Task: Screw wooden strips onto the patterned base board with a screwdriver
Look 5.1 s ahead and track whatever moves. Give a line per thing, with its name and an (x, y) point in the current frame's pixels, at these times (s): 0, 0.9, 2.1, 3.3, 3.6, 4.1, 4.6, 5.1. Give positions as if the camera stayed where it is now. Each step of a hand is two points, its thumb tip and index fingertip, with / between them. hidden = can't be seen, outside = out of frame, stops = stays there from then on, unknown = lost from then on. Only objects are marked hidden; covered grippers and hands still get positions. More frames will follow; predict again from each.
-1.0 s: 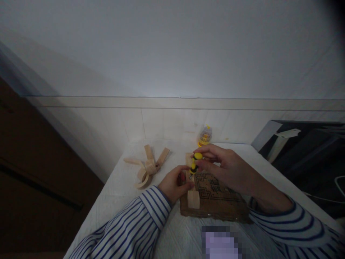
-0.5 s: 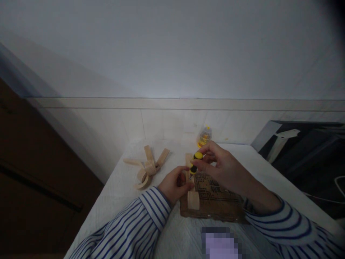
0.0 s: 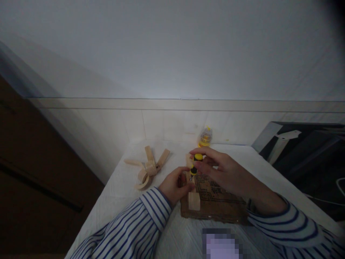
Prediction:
right hand: (195, 163)/(188, 155) (196, 163)/(196, 160) (196, 161)/(189, 157) (198, 159)/(187, 154) (194, 162)/(186, 158) (193, 161)/(196, 160) (197, 164)/(184, 154) (195, 163)/(187, 158)

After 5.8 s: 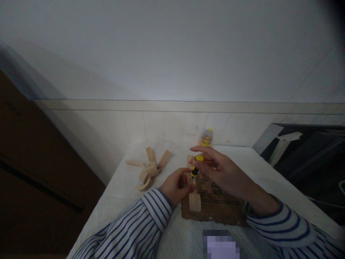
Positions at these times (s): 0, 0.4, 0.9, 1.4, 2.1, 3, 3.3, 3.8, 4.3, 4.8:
right hand: (194, 163)/(189, 152) (202, 168)/(188, 158) (197, 168)/(197, 163) (193, 169)/(194, 158) (199, 166)/(188, 160) (193, 165)/(189, 156) (200, 162)/(188, 156) (197, 163)/(191, 161) (195, 162)/(194, 159) (201, 165)/(188, 156)

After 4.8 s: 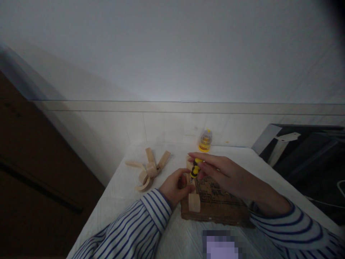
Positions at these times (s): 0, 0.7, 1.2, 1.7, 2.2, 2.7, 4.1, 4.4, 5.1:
right hand: (200, 165)/(188, 157) (194, 164)/(196, 162) (197, 163)/(187, 155) (195, 164)/(192, 159) (195, 163)/(199, 163) (195, 168)/(188, 161) (194, 164)/(197, 164) (193, 165)/(187, 156) (197, 165)/(187, 159)

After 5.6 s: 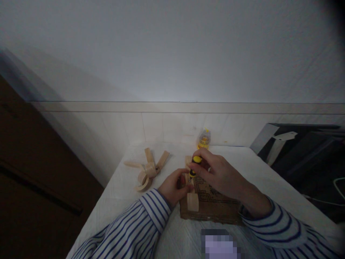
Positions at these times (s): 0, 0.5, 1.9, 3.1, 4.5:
right hand: (190, 165)/(193, 165) (192, 164)/(184, 157) (192, 162)/(187, 153) (193, 161)/(193, 164) (192, 163)/(191, 163)

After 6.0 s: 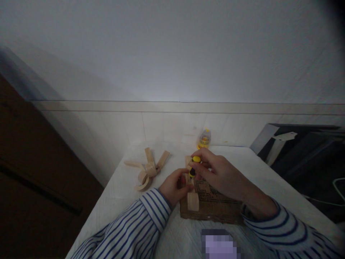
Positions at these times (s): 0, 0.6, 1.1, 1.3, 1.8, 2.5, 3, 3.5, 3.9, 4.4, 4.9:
right hand: (192, 165)/(193, 164) (192, 165)/(182, 157) (194, 164)/(186, 160) (194, 163)/(190, 161) (192, 162)/(189, 156) (193, 166)/(188, 162) (189, 168)/(192, 165) (195, 169)/(184, 162) (193, 163)/(192, 163) (191, 168)/(186, 159) (194, 170)/(187, 164)

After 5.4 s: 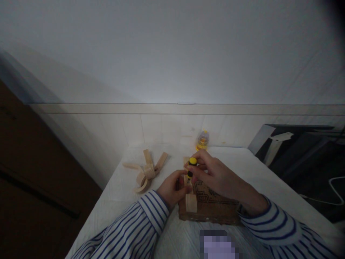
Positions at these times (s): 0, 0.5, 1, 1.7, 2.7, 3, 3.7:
right hand: (189, 168)/(191, 166) (189, 174)/(179, 161) (190, 170)/(188, 167) (190, 172)/(182, 161) (190, 165)/(194, 165) (189, 168)/(180, 159) (190, 166)/(186, 161)

